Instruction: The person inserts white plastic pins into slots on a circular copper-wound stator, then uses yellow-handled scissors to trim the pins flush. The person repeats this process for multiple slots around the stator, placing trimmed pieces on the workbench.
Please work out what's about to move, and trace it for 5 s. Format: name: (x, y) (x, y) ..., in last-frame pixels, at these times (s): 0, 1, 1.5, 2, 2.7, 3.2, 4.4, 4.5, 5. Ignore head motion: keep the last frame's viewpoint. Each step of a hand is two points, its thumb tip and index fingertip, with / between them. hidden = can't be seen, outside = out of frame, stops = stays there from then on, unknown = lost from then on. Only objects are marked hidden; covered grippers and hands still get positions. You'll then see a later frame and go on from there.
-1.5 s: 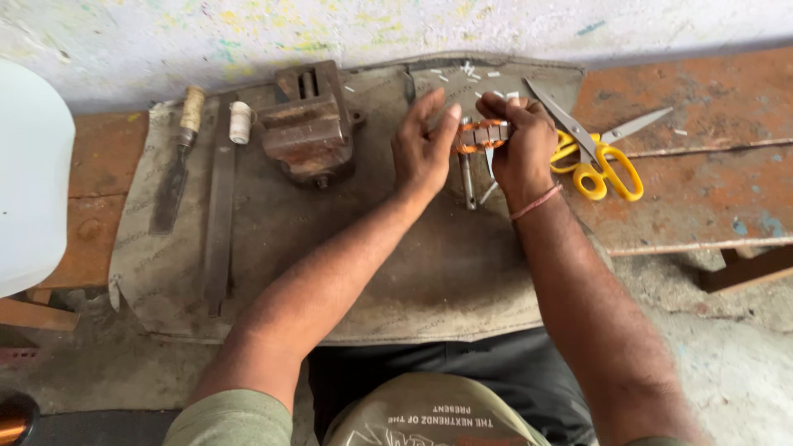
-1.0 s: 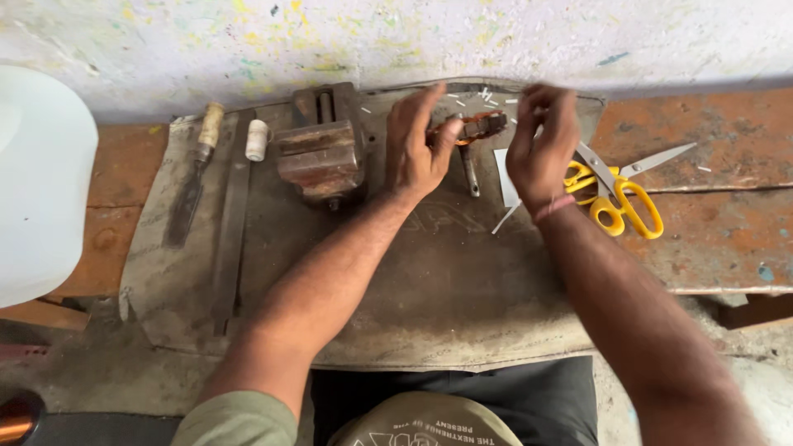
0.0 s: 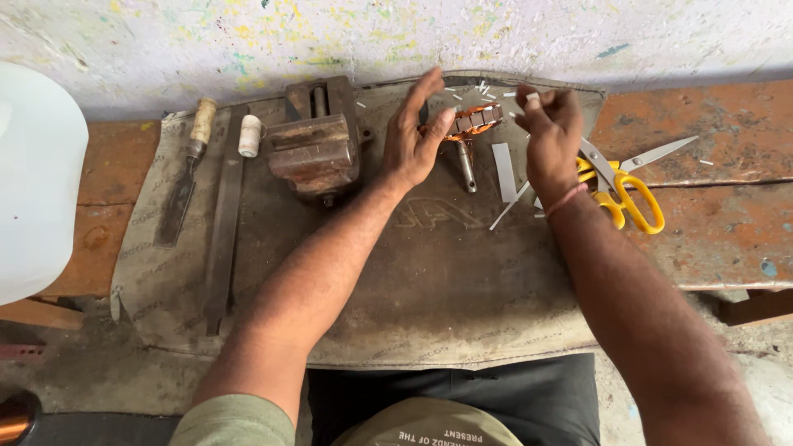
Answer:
small white plastic insert: (532, 98) (483, 99) (481, 101) (481, 106) stops
left hand: (448, 113)/(430, 67) (455, 88)/(472, 86) (464, 102)/(474, 86) (472, 115)/(473, 94) (471, 116)/(471, 97) (473, 116)/(472, 97) stops
right hand: (531, 100)/(539, 99) (492, 107)/(488, 100) (489, 111)/(483, 105) (489, 114)/(488, 109) (487, 120)/(484, 112) (486, 121)/(484, 112) (489, 125)/(476, 110) (489, 126)/(477, 111) (498, 126)/(478, 113)

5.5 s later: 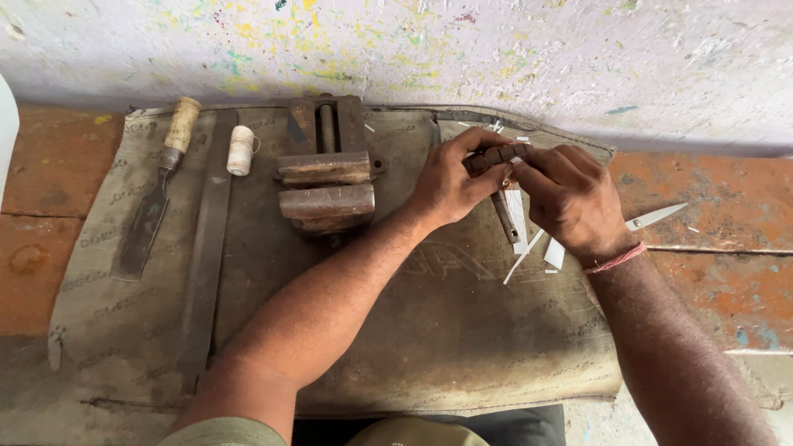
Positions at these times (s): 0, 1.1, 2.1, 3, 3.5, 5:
left hand: (512, 170)/(506, 147) (511, 169)/(510, 143) (505, 163)/(508, 139) (495, 156)/(505, 138) (495, 155)/(507, 138) (504, 167)/(509, 150)
right hand: (537, 179)/(520, 168) (533, 174)/(518, 161) (521, 171)/(514, 162) (519, 181)/(514, 163) (522, 161)/(535, 151) (516, 162)/(525, 156)

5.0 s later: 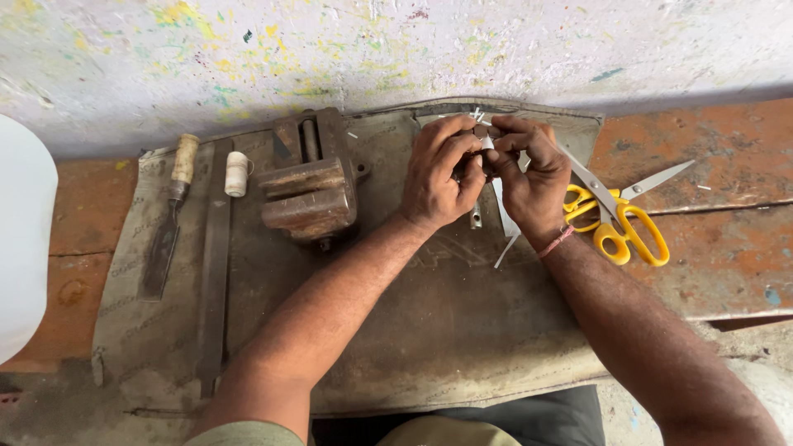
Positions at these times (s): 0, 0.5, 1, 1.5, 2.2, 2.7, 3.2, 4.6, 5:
left hand: (475, 160)/(475, 142) (473, 132)/(480, 101) (481, 138)/(493, 114) (482, 140)/(492, 123) (480, 145)/(492, 127) (483, 146)/(495, 130) (484, 149)/(500, 136) (477, 147)/(488, 130) (466, 139)/(476, 121)
right hand: (489, 152)/(495, 146) (499, 150)/(503, 141) (503, 160)/(492, 144) (504, 167)/(491, 150) (494, 160)/(504, 131) (498, 153)/(505, 133) (495, 156)/(503, 140) (496, 148)/(500, 135) (508, 151)/(507, 129)

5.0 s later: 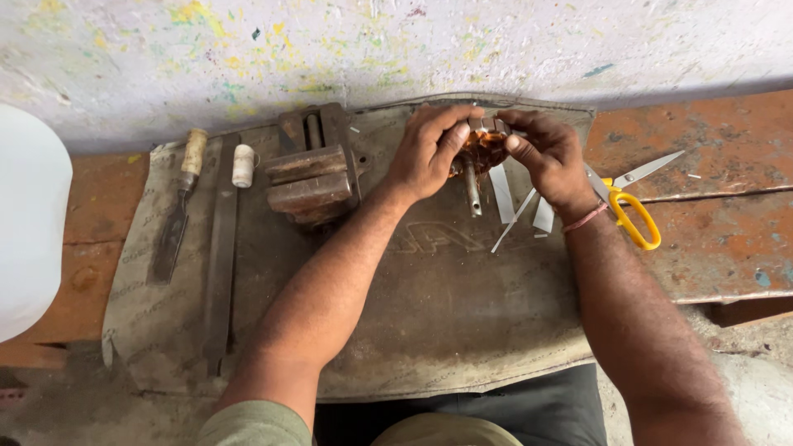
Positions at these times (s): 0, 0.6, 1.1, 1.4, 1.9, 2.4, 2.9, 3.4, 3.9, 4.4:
left hand: (465, 128)/(475, 113) (470, 130)/(465, 109) (468, 129)/(471, 102) (482, 165)/(475, 125) (482, 155)/(479, 123) (482, 153)/(479, 121) (483, 149)/(467, 116) (482, 148)/(477, 135) (485, 143)/(480, 132) (471, 133)/(456, 90)
right hand: (506, 140)/(504, 119) (489, 164)/(498, 158) (501, 137)/(501, 117) (504, 140)/(507, 123) (491, 154)/(498, 148) (490, 153)/(497, 148) (490, 147)/(498, 140) (497, 146)/(503, 136) (496, 140)/(503, 133) (545, 110)/(509, 106)

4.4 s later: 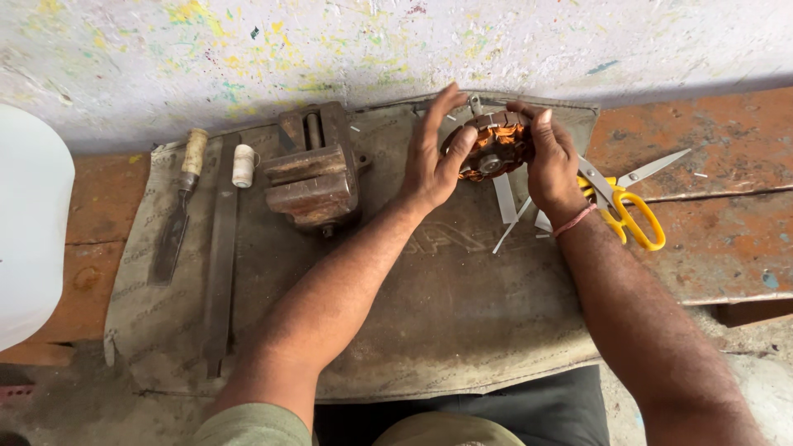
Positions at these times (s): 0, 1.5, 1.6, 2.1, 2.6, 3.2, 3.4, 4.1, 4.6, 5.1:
copper-wound stator: (488, 146) (466, 169) (466, 171) (457, 171) stops
large yellow-handled scissors: (601, 186) (601, 186) (601, 186) (601, 186) (614, 181) (638, 158) (591, 166) (553, 154) stops
long white plastic strip: (504, 197) (519, 184) (521, 181) (586, 142) (525, 138) (520, 74) (552, 20) (584, 34) (589, 34) (590, 34)
left hand: (471, 134)/(456, 91) (456, 119)/(461, 105) (456, 118)/(460, 105) (493, 149)/(491, 119) (490, 138)/(501, 133) (480, 67)/(478, 59) (503, 26)/(502, 8) (540, 40)/(542, 24) stops
right hand: (546, 110)/(510, 106) (519, 191)/(535, 181) (523, 187)/(537, 178) (582, 133)/(597, 119) (597, 156)/(613, 147) (636, 209)/(658, 159) (591, 235)/(589, 177) (546, 219)/(550, 164) stops

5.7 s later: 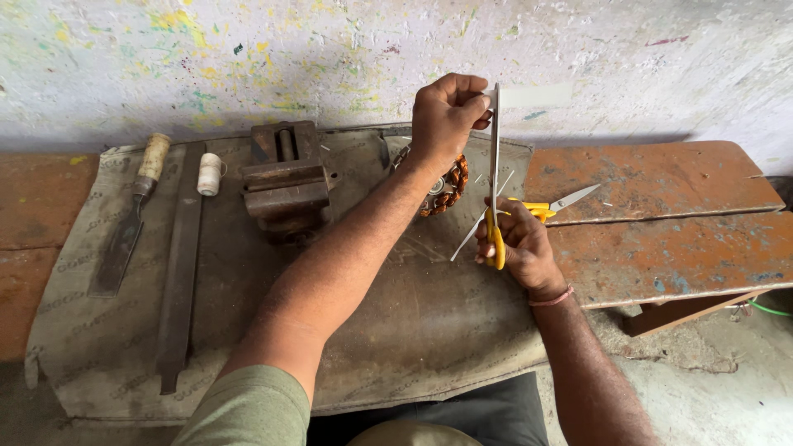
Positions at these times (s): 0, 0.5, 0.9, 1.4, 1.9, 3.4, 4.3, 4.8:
large yellow-handled scissors: (494, 192) (490, 195) (581, 166) (511, 190) (497, 191) (497, 192) (533, 198) (525, 211)
long white plastic strip: (529, 95) (497, 108) (514, 179) (476, 201) stops
short white plastic snippet: hidden hidden hidden (480, 94) (482, 100) (480, 101) (488, 88) (483, 121)
left hand: (484, 99)/(484, 89) (485, 100)/(477, 101) (499, 145)/(498, 148) (474, 86)/(480, 82) (477, 96)/(477, 96) (475, 97)/(477, 97) (485, 80)/(483, 85) (481, 113)/(474, 111)
right hand: (487, 246)/(489, 201) (494, 253)/(487, 206) (570, 209)/(563, 173) (527, 246)/(505, 200) (501, 241)/(499, 205) (498, 248)/(497, 206) (538, 221)/(544, 216) (486, 134)/(492, 107)

